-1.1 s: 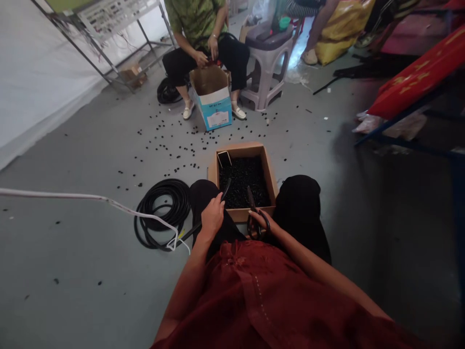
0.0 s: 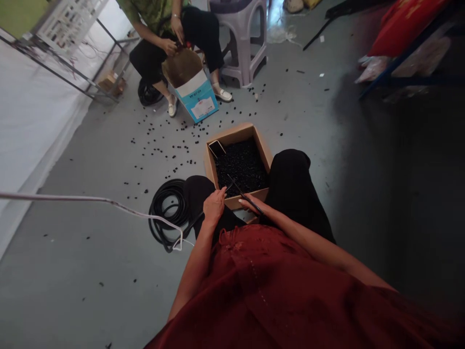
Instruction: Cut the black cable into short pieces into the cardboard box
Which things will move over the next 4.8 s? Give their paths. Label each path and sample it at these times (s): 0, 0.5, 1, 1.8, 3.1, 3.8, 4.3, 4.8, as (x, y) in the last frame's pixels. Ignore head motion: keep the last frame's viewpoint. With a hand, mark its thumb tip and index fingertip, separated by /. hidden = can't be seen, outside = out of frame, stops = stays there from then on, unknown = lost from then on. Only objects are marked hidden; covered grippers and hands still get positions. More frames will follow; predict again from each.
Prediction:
black cable: (227, 189) (226, 190) (226, 189) (220, 180) (226, 185) stops
left hand: (225, 195)/(226, 188) (227, 195)/(224, 190) (226, 195)/(224, 191) (219, 184)/(220, 187) (228, 188)/(228, 190) (231, 191)/(231, 194) stops

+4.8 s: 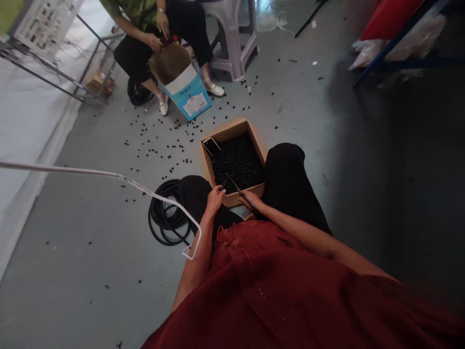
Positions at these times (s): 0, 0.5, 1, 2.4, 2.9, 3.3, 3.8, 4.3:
black scissors: (241, 194) (239, 193) (238, 194) (238, 196) (241, 195) (244, 192) (245, 190) (250, 187)
black cable: (223, 185) (221, 183) (223, 186) (224, 188) (224, 188) (225, 188) (235, 197) (236, 194)
left hand: (226, 190)/(225, 187) (223, 187)/(223, 187) (224, 188)/(224, 188) (226, 190)/(227, 190) (226, 189)/(227, 189) (228, 192)/(229, 190) (238, 202)/(240, 199) (230, 202)/(232, 198)
right hand: (240, 199)/(240, 200) (235, 197)/(235, 196) (234, 199)/(234, 198) (239, 203)/(237, 201) (240, 201)/(239, 201) (237, 194)/(240, 197) (237, 194)/(240, 190) (243, 190)/(244, 185)

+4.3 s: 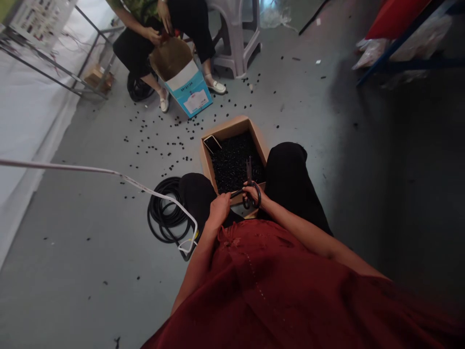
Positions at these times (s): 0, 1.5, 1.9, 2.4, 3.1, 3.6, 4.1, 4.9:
black scissors: (251, 186) (245, 187) (244, 189) (243, 192) (243, 192) (244, 193) (243, 194) (245, 190)
black cable: (236, 193) (230, 182) (230, 181) (231, 182) (230, 183) (230, 184) (230, 186) (227, 179)
left hand: (230, 201)/(232, 197) (227, 187)/(227, 184) (226, 185)/(227, 182) (227, 185)/(228, 183) (229, 187)/(229, 185) (230, 189)/(230, 188) (230, 188)/(229, 188) (226, 185)/(226, 182)
right hand: (243, 189)/(245, 184) (239, 190)/(240, 191) (238, 198)/(240, 193) (236, 199)/(239, 193) (239, 197)/(242, 198) (243, 199)/(241, 197) (243, 200)/(242, 198) (240, 191)/(241, 196)

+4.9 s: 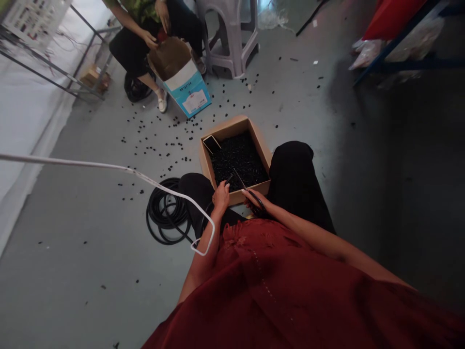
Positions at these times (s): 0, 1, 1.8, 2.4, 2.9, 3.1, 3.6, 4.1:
black cable: (229, 178) (232, 182) (231, 183) (232, 183) (232, 184) (232, 184) (215, 175) (207, 172)
left hand: (228, 185)/(227, 182) (231, 187)/(231, 182) (232, 189)/(230, 184) (232, 189)/(229, 184) (232, 190)/(229, 184) (231, 190)/(229, 186) (216, 182)/(216, 177) (207, 178)/(208, 177)

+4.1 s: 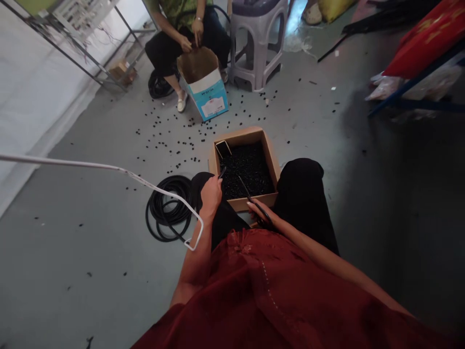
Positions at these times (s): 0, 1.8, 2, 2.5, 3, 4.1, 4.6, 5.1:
black cable: (221, 174) (241, 189) (241, 189) (240, 189) (241, 188) (236, 181) (239, 186) (239, 186)
left hand: (220, 180)/(221, 179) (241, 193)/(238, 192) (241, 194)/(238, 192) (240, 194)/(237, 193) (241, 192)/(237, 192) (236, 186)/(238, 185) (241, 190)/(240, 195) (240, 190)/(240, 193)

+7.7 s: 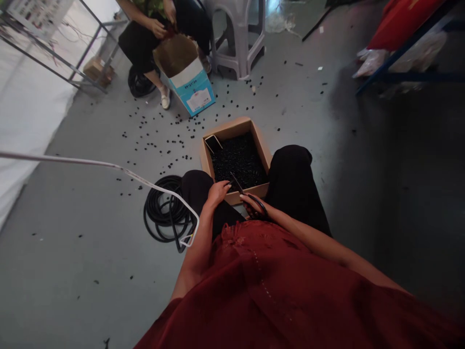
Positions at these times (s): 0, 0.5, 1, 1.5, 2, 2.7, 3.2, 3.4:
black scissors: (244, 194) (244, 195) (244, 196) (244, 197) (247, 195) (252, 193) (252, 193) (251, 187)
black cable: (230, 182) (230, 184) (230, 185) (232, 186) (232, 185) (239, 191) (243, 193) (239, 195)
left hand: (230, 185)/(232, 183) (230, 187)/(231, 184) (230, 189)/(231, 188) (232, 189)/(232, 189) (232, 189)/(232, 189) (238, 194)/(238, 193) (241, 202)/(242, 193) (237, 199)/(241, 195)

